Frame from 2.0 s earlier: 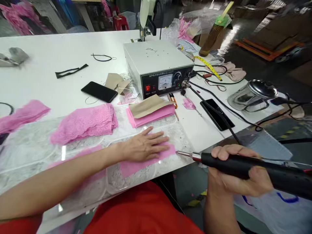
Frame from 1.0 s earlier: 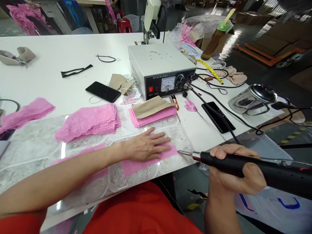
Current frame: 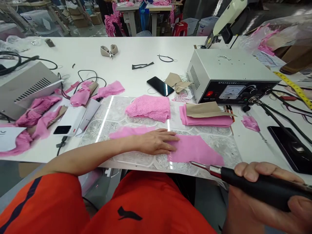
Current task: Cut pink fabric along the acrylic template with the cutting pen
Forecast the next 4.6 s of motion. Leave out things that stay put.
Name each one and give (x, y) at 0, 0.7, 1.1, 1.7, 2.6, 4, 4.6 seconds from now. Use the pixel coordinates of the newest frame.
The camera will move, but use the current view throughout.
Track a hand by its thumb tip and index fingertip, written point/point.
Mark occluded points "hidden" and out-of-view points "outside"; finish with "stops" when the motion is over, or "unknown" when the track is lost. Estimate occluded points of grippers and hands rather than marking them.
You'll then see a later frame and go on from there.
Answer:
black cutting pen with metal tip: (271, 188) (259, 182) (263, 183) (258, 180) (241, 175) (216, 163) (217, 162)
left hand: (170, 154)/(175, 151) (172, 151)/(174, 148) (171, 150)/(174, 149) (171, 151)/(174, 148) (171, 150)/(175, 147) (145, 161)/(157, 154) (145, 163)/(157, 153)
right hand: (294, 198)/(273, 178) (261, 185)/(245, 164) (263, 185)/(248, 165) (246, 178)/(233, 159) (226, 169)/(221, 159) (204, 159)/(198, 147) (205, 160)/(199, 147)

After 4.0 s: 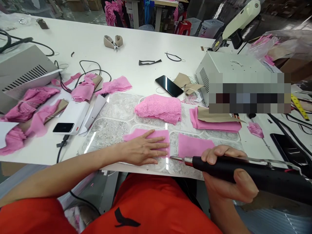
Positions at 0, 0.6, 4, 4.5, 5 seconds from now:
black cutting pen with metal tip: (253, 175) (256, 174) hidden hidden (221, 161)
left hand: (158, 164)/(169, 157) (158, 166)/(170, 156) (135, 139)/(138, 135) (122, 148)/(118, 150) (132, 147)/(139, 142)

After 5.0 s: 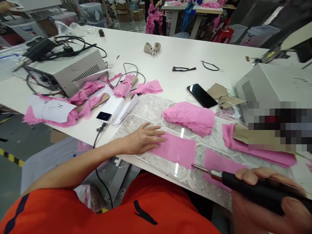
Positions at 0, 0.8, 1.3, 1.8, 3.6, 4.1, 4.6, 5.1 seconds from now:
black cutting pen with metal tip: (268, 194) hidden hidden (282, 200) hidden (196, 156) (182, 153) (181, 152)
left hand: (157, 146)/(164, 143) (161, 143)/(172, 144) (162, 144)/(171, 144) (167, 144)/(174, 145) (155, 144)/(163, 139) stops

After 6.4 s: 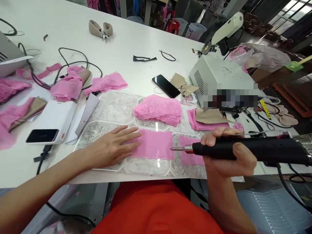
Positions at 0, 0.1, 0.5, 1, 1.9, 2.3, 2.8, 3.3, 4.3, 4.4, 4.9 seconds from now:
black cutting pen with metal tip: (245, 150) (254, 155) (254, 158) (264, 144) (245, 134) (241, 133) (238, 135) (209, 124) (197, 120) (217, 120) (242, 132)
left hand: (132, 150)/(141, 145) (137, 152)/(145, 148) (165, 156)/(167, 155) (171, 155)/(172, 146) (168, 157)/(173, 148) (169, 157)/(174, 148) (171, 158)/(174, 149) (172, 158)/(174, 149) (173, 159)/(174, 149) (171, 157)/(174, 148) (170, 156)/(174, 147)
right hand: (234, 143)/(225, 134) (240, 151)/(231, 141) (240, 154)/(232, 145) (245, 139)/(238, 129) (225, 128)/(221, 121) (221, 127)/(219, 122) (219, 129)/(219, 122) (184, 120)/(184, 115) (177, 117)/(177, 112) (194, 116)/(193, 111) (221, 126)/(218, 121)

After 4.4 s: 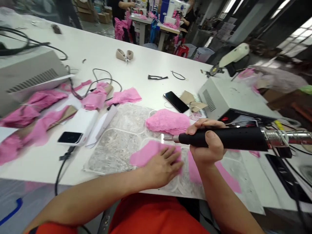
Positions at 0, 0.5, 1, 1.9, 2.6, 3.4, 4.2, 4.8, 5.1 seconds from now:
black cutting pen with metal tip: (228, 138) (256, 153) (235, 155) (177, 153) (189, 146) (185, 148) (193, 143) (199, 140) (207, 140)
left hand: (181, 172)/(183, 163) (179, 171)/(184, 162) (170, 184)/(167, 177) (134, 178)/(137, 169) (133, 178)/(136, 167) (135, 178)/(138, 164) (134, 176)/(138, 165) stops
right hand: (206, 133)/(205, 128) (233, 144)/(230, 140) (224, 149)/(220, 141) (159, 149)/(159, 143) (173, 142)/(172, 137) (169, 144)/(168, 140) (176, 139)/(175, 137) (182, 135)/(182, 132) (189, 135)/(188, 130)

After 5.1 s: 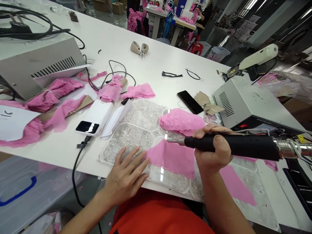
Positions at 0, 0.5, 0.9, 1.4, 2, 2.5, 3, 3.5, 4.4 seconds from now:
black cutting pen with metal tip: (236, 146) (242, 149) (241, 147) (256, 155) (288, 167) (292, 173) (291, 173) (308, 186) outside
left hand: (145, 170)/(151, 161) (146, 170)/(152, 160) (145, 170)/(151, 160) (147, 169)/(151, 160) (146, 168)/(152, 159) (146, 167)/(152, 159) (144, 166)/(154, 159) (143, 166)/(153, 159) (148, 169)/(158, 164)
right hand: (214, 137)/(213, 133) (221, 140)/(219, 136) (220, 138)/(219, 136) (234, 145)/(232, 141) (260, 153)/(256, 149) (265, 159)/(261, 153) (262, 161)/(258, 156) (274, 171)/(266, 163) (286, 178)/(277, 170)

